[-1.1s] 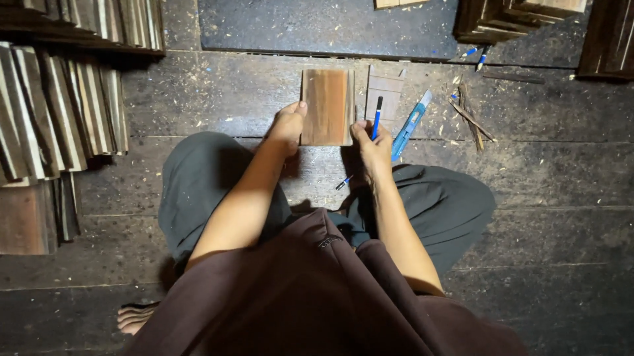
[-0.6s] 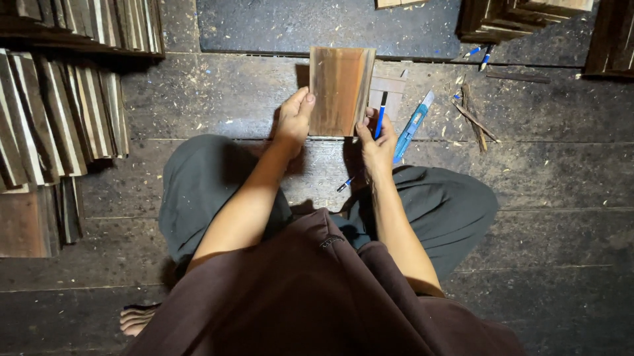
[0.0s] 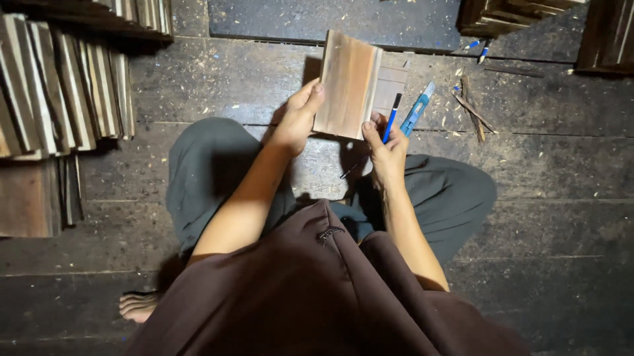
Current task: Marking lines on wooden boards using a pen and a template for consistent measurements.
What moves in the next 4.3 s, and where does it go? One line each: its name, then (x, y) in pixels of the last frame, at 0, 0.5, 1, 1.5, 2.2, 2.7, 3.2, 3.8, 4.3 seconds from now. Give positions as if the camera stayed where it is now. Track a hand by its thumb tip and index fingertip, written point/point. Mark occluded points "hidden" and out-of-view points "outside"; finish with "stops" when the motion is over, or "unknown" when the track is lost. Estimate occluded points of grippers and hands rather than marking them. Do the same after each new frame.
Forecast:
reddish-brown wooden board: (347, 85) (148, 203) outside (24, 205) stops
tan wooden board with dark streak: outside outside outside outside outside (508, 23) (334, 101) (326, 110) (341, 115)
blue pen with black end: (391, 118) (418, 135) (394, 133) (401, 135) outside (446, 123) (385, 119) (387, 123) (387, 125)
left hand: (320, 86)/(327, 74) (124, 214)/(123, 188) (33, 197)/outside (69, 204)/(11, 207) (336, 148)/(340, 118) (317, 115)/(312, 96) (305, 100)/(321, 79) (306, 88)/(317, 86) (330, 121)/(336, 110)
right hand: (365, 121)/(374, 111) (395, 134)/(397, 130) (386, 145)/(386, 149) (383, 147)/(386, 142) outside (529, 92)/(475, 70) (351, 156)/(366, 109) (358, 136)/(366, 128) (392, 106)/(361, 117)

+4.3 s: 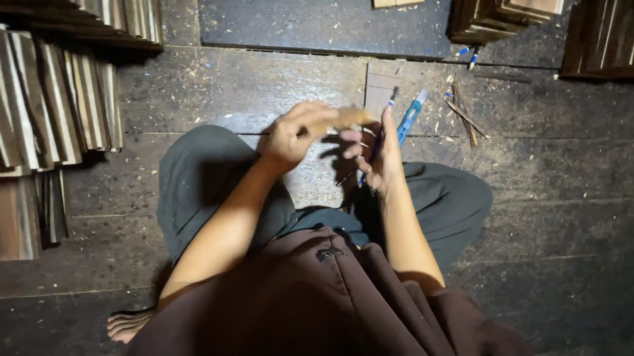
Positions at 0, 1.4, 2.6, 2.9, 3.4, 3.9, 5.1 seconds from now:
tan wooden board with dark streak: (337, 120) (327, 93) (312, 89) stops
blue pen with black end: (382, 129) (372, 105) (378, 101) (374, 101) (331, 103) (327, 114) (352, 139)
pinkish-gray lined template: (382, 91) (382, 91) (382, 91) (372, 95) (314, 88) stops
left hand: (325, 126)/(332, 115) (296, 118)/(290, 87) (310, 136)/(299, 91) (308, 121)/(294, 86) (293, 111)/(289, 87) (307, 127)/(295, 90) (334, 137)/(342, 130)
right hand: (387, 109)/(356, 121) (338, 118)/(350, 103) (359, 121)/(388, 105) (354, 115)/(378, 106) (310, 117)/(332, 102) (316, 128)/(329, 108) (359, 134)/(348, 133)

